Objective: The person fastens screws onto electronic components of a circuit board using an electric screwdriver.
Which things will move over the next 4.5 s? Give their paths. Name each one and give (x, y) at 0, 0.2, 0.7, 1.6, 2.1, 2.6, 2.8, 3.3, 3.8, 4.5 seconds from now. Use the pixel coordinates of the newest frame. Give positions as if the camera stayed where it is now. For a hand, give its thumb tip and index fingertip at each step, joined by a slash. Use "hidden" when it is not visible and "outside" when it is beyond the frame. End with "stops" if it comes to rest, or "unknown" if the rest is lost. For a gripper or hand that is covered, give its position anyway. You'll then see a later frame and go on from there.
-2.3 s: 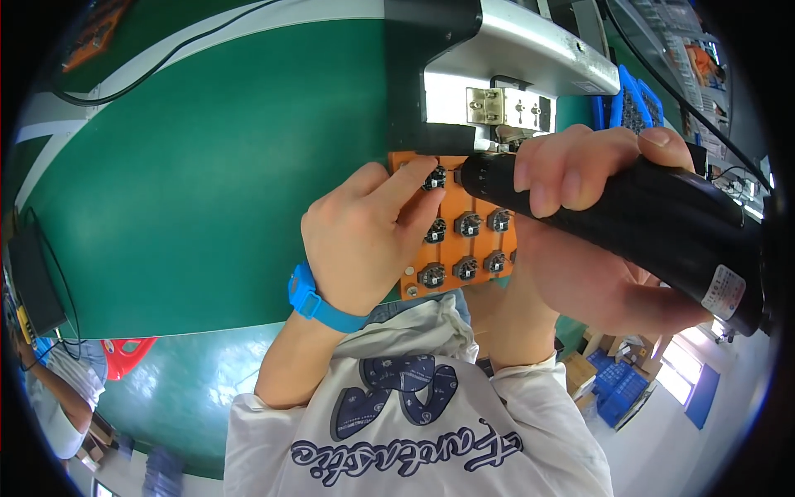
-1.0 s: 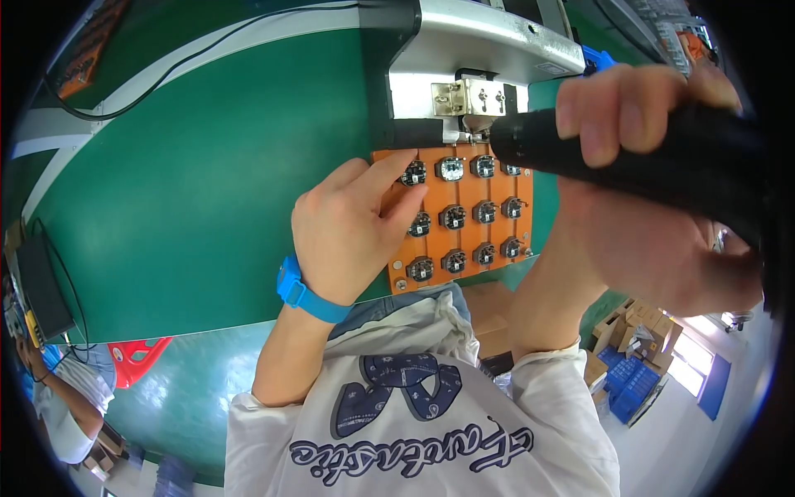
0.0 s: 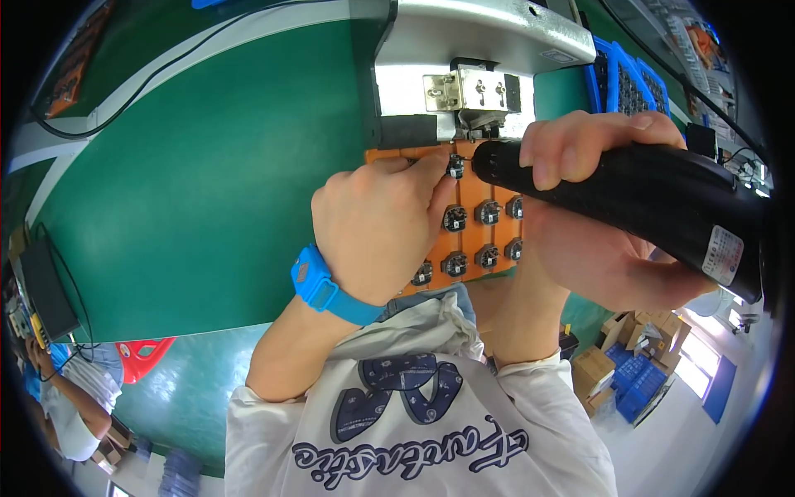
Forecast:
black electric screwdriver: (627, 193) (633, 192) (685, 189) (657, 184) (666, 203) (668, 243) (659, 205) (639, 205) (559, 232) (700, 216)
silver screw feeder machine: (462, 56) (462, 56) (462, 56) (462, 56) (462, 56) (462, 56) (462, 56) (471, 35) (480, 43) (480, 43)
left hand: (441, 184)/(439, 161) (444, 184)/(442, 164) (445, 182)/(433, 174) (439, 184)/(435, 164) (454, 193)/(449, 166) (401, 273)/(360, 198) (406, 228)/(348, 137) (424, 144)/(320, 49) (361, 241)/(332, 179) (421, 245)/(424, 202)

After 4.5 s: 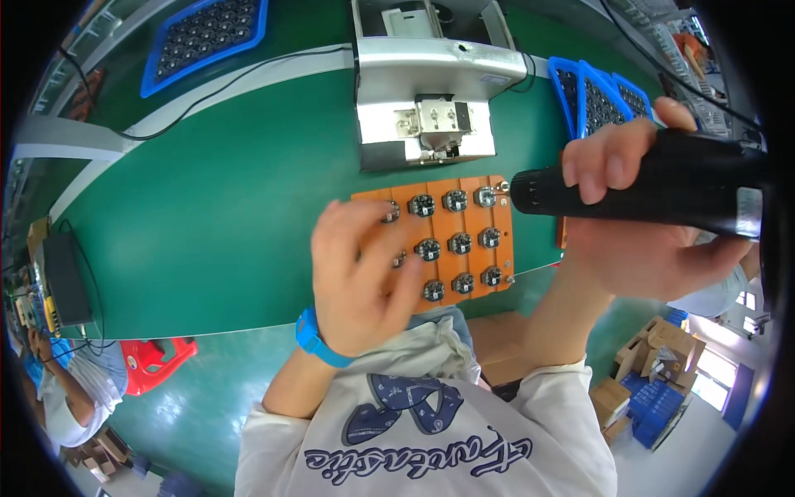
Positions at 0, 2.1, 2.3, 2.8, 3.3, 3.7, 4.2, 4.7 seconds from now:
black electric screwdriver: (646, 184) (595, 179) (592, 192) (590, 187) (604, 168) (598, 92) (639, 200) (617, 179)
left hand: (402, 255)/(401, 216) (454, 268)/(456, 245) (450, 262)/(457, 243) (454, 260)/(458, 236) (452, 258)/(458, 232) (454, 255)/(461, 234) (470, 264)/(475, 238) (485, 259)/(483, 231)
right hand: (742, 245)/(662, 84) (679, 242)/(581, 110) (675, 267)/(581, 123) (667, 265)/(567, 127) (690, 240)/(600, 107) (754, 255)/outside (709, 258)/(646, 124) (684, 240)/(611, 120)

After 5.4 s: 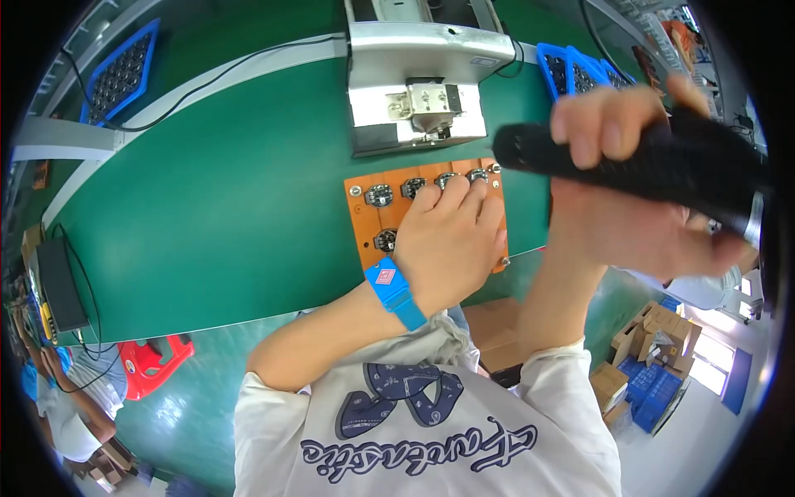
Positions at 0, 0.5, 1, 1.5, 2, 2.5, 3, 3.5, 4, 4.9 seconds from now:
black electric screwdriver: (640, 159) (569, 106) (524, 176) (507, 188) (492, 202) (558, 68) (555, 173) (540, 188) (601, 133) (577, 84)
left hand: (486, 237)/(481, 211) (376, 273)/(374, 270) (373, 251)/(367, 247) (374, 249)/(371, 244) (371, 247)/(367, 244) (368, 246)/(365, 248) (392, 251)/(385, 251) (400, 243)/(397, 234) (405, 243)/(403, 231) (397, 241)/(394, 237)
right hand: (733, 254)/(665, 54) (746, 274)/outside (656, 254)/(492, 79) (639, 280)/(452, 103) (614, 321)/(443, 135) (728, 217)/outside (664, 242)/(535, 94) (632, 285)/(505, 122) (741, 250)/outside (731, 209)/(615, 9)

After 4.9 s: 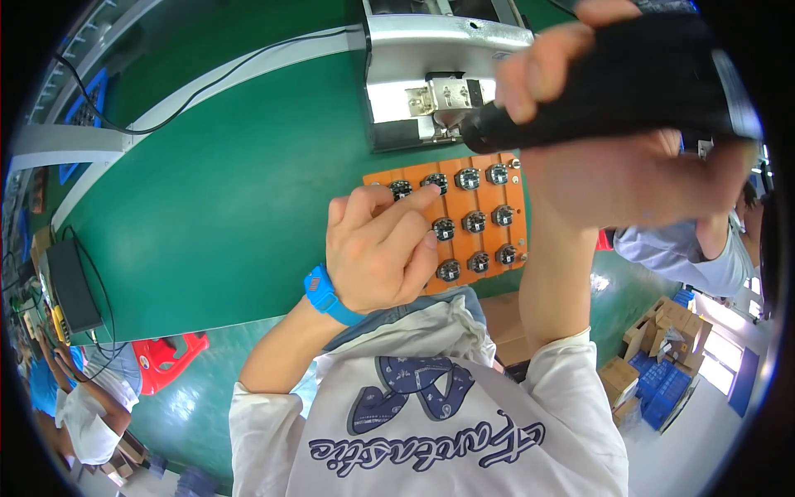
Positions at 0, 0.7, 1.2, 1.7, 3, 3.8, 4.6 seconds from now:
black electric screwdriver: (615, 89) (613, 174) (613, 178) (611, 179) (620, 104) (631, 180) (622, 184)
left hand: (421, 236)/(418, 232) (439, 233)/(436, 227) (441, 231)/(438, 226) (436, 231)/(435, 225) (457, 229)/(462, 204) (480, 226)/(480, 211) (482, 224)/(488, 200)
right hand: (751, 227)/(659, 20) (691, 232)/(599, 100) (686, 247)/(602, 105) (685, 248)/(606, 108) (738, 283)/(629, 13) (695, 248)/(625, 115) (681, 252)/(618, 133)

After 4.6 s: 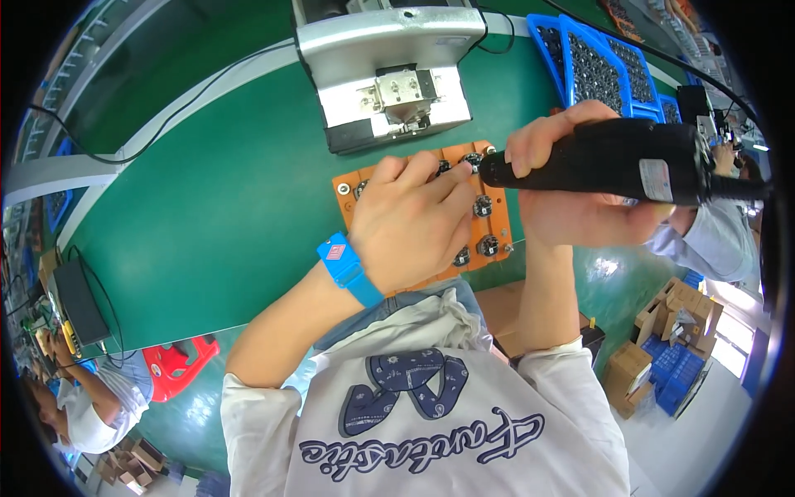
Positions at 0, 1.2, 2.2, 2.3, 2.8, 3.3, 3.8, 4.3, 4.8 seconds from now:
black electric screwdriver: (599, 162) (504, 243) (492, 235) (491, 239) (539, 273) (554, 293) (499, 324) (507, 261) (489, 242)
left hand: (459, 216)/(464, 192) (385, 283)/(381, 279) (383, 281)/(382, 278) (384, 280)/(380, 279) (397, 271)/(386, 246) (401, 268)/(402, 256) (407, 281)/(406, 269) (385, 264)/(371, 224) (384, 251)/(380, 226)
right hand: (675, 233)/(587, 106) (610, 368)/(469, 168) (596, 362)/(456, 161) (595, 365)/(458, 167) (666, 367)/(594, 183) (677, 382)/(634, 238) (531, 415)/(593, 216) (471, 234)/(515, 153) (446, 200)/(471, 141)

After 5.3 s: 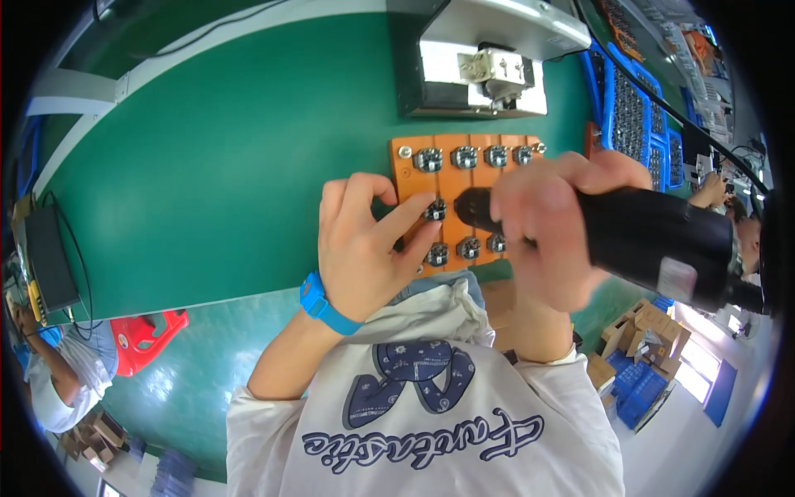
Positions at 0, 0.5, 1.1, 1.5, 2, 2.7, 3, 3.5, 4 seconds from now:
black electric screwdriver: (602, 232) (644, 87) (629, 223) (627, 225) (626, 227) (679, 146) (654, 100) (649, 220) (646, 219)
left hand: (422, 226)/(428, 199) (419, 229)/(426, 199) (455, 228)/(463, 199) (453, 227)/(460, 199) (455, 227)/(461, 200) (456, 227)/(461, 199) (458, 228)/(463, 197) (485, 226)/(495, 196) (482, 224)/(491, 199)
right hand: (573, 186)/(612, 160) (675, 41)/(675, 17) (607, 195)/(643, 150) (606, 187)/(636, 149) (597, 186)/(630, 153) (669, 116)/(674, 82) (659, 56)/(654, 24) (628, 188)/(660, 155) (626, 182)/(651, 150)

